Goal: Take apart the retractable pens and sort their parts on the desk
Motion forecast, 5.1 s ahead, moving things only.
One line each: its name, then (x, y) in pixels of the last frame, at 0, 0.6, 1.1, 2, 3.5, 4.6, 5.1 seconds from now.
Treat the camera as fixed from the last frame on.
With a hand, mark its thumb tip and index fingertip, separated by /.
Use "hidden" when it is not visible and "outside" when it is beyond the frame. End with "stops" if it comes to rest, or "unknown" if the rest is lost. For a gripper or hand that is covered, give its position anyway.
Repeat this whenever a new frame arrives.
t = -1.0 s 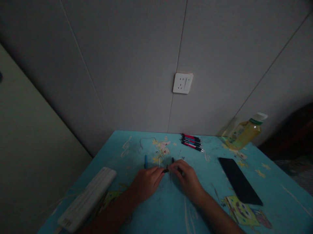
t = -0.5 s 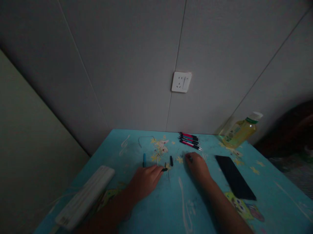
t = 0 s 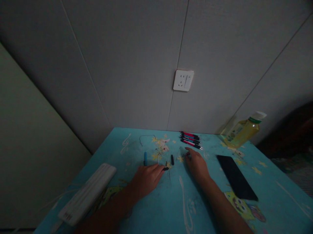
left hand: (163, 172)/(165, 168) (164, 174)/(165, 171) (164, 174)/(166, 170) (160, 169)/(163, 169) (164, 173)/(166, 169) (164, 176)/(162, 176) (164, 176)/(162, 176)
right hand: (188, 156)/(186, 148) (188, 156)/(185, 148) (184, 157)/(182, 150) (166, 172)/(160, 162) (170, 169)/(166, 169) (167, 173)/(170, 177) (167, 173)/(170, 178)

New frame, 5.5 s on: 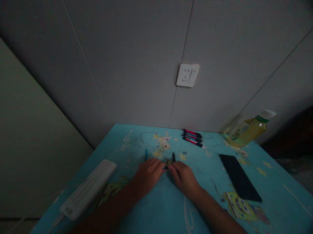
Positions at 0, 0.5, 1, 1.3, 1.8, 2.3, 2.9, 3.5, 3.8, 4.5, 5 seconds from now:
blue pen barrel: (163, 168) (164, 170) (164, 169) (164, 167) (164, 169) (164, 169) (164, 169) (163, 168) (163, 167) (164, 168) (158, 162)
black pen grip: (166, 168) (166, 169) (167, 169) (167, 167) (167, 169) (169, 169) (168, 168) (167, 168) (169, 166) (168, 166) (179, 158)
left hand: (165, 171)/(163, 170) (165, 173)/(162, 172) (165, 172)/(163, 172) (164, 170)/(164, 168) (166, 171)/(165, 175) (164, 171)/(164, 172) (163, 172)/(165, 167) (164, 171)/(164, 169) (164, 171)/(164, 169) (165, 171)/(164, 170) (159, 164)/(162, 164)
right hand: (169, 167)/(170, 173) (170, 169)/(169, 170) (170, 169)/(168, 167) (171, 166)/(169, 167) (170, 169)/(171, 172) (169, 174)/(167, 167) (169, 168)/(169, 170) (170, 167)/(168, 167) (169, 169)/(166, 166) (169, 168)/(165, 167) (178, 159)/(176, 157)

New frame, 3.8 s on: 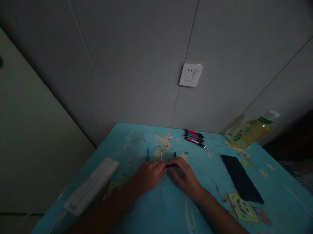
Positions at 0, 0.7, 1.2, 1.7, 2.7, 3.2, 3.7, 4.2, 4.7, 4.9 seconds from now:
blue pen barrel: (165, 167) (166, 167) (160, 162) (157, 165) (158, 167) (160, 166) (161, 169) (161, 170) (158, 168) (158, 167)
black pen grip: (171, 166) (170, 166) (181, 158) (172, 162) (173, 165) (173, 162) (175, 164) (173, 165) stops
left hand: (166, 170)/(165, 168) (166, 171)/(165, 170) (161, 164)/(163, 163) (165, 161)/(166, 164) (167, 165)/(168, 166) (167, 165)/(169, 164) (169, 168)/(170, 173) (169, 168)/(170, 173) (167, 166)/(167, 171) (166, 165)/(167, 168)
right hand: (171, 169)/(168, 166) (171, 168)/(167, 167) (180, 159)/(177, 157) (174, 165)/(171, 157) (174, 168)/(170, 164) (175, 164)/(174, 161) (175, 166)/(172, 165) (175, 166)/(172, 164) (174, 168)/(171, 166) (172, 169)/(171, 168)

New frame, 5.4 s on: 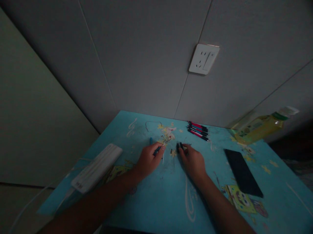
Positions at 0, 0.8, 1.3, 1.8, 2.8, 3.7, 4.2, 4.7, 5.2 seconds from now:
blue pen barrel: (157, 151) (161, 152) (164, 155) (166, 157) hidden hidden hidden hidden hidden
white ink refill: (164, 144) (169, 150) (166, 144) (175, 153) (168, 151) (167, 149) (163, 150) stops
left hand: (164, 148)/(165, 151) (163, 153)/(163, 155) (162, 149)/(166, 145) (169, 159)/(168, 161) (164, 165)/(165, 160) (164, 162)/(165, 160) (163, 162)/(163, 160) (166, 159)/(167, 161) (167, 160)/(172, 162)
right hand: (181, 149)/(182, 146) (180, 151)/(178, 151) (175, 153)/(177, 154) (176, 152)/(173, 155) (173, 151)/(171, 146) (171, 161)/(166, 148) (170, 162)/(164, 152) (166, 166)/(163, 161) (161, 169)/(159, 166)

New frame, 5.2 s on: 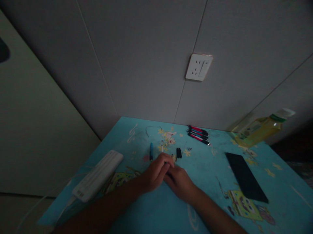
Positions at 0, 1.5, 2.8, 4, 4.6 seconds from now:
blue pen barrel: hidden (151, 158) hidden (155, 152) (155, 152)
red retractable pen: (199, 139) (199, 139) (199, 139) (198, 138) (210, 147)
left hand: (167, 166)/(173, 167) (151, 154)/(157, 155) (152, 153)/(158, 153) (156, 164)/(157, 157) (159, 156)/(163, 150)
right hand: (163, 175)/(160, 172) (183, 158)/(182, 159) (172, 159)/(170, 153) (203, 146)/(200, 142) (206, 146)/(205, 145)

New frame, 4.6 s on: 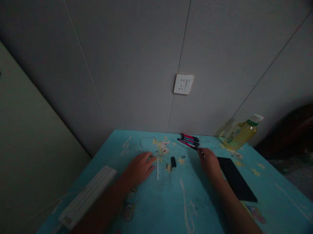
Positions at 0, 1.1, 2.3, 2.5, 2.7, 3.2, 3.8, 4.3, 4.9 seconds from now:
red retractable pen: (202, 153) (169, 172) (164, 170) (165, 170) (164, 170) (164, 175) stops
left hand: (154, 167)/(157, 160) (163, 178)/(167, 175) (162, 174)/(166, 169) (162, 174)/(167, 169) (163, 174)/(167, 169) (166, 179)/(166, 175) (164, 178)/(161, 179) stops
right hand: (198, 152)/(197, 151) (172, 176)/(167, 170) (191, 157)/(189, 151) (189, 157)/(186, 150) (189, 158)/(187, 150) (172, 176)/(172, 178) (171, 176)/(172, 176) (168, 178)/(168, 174) (169, 179)/(166, 175)

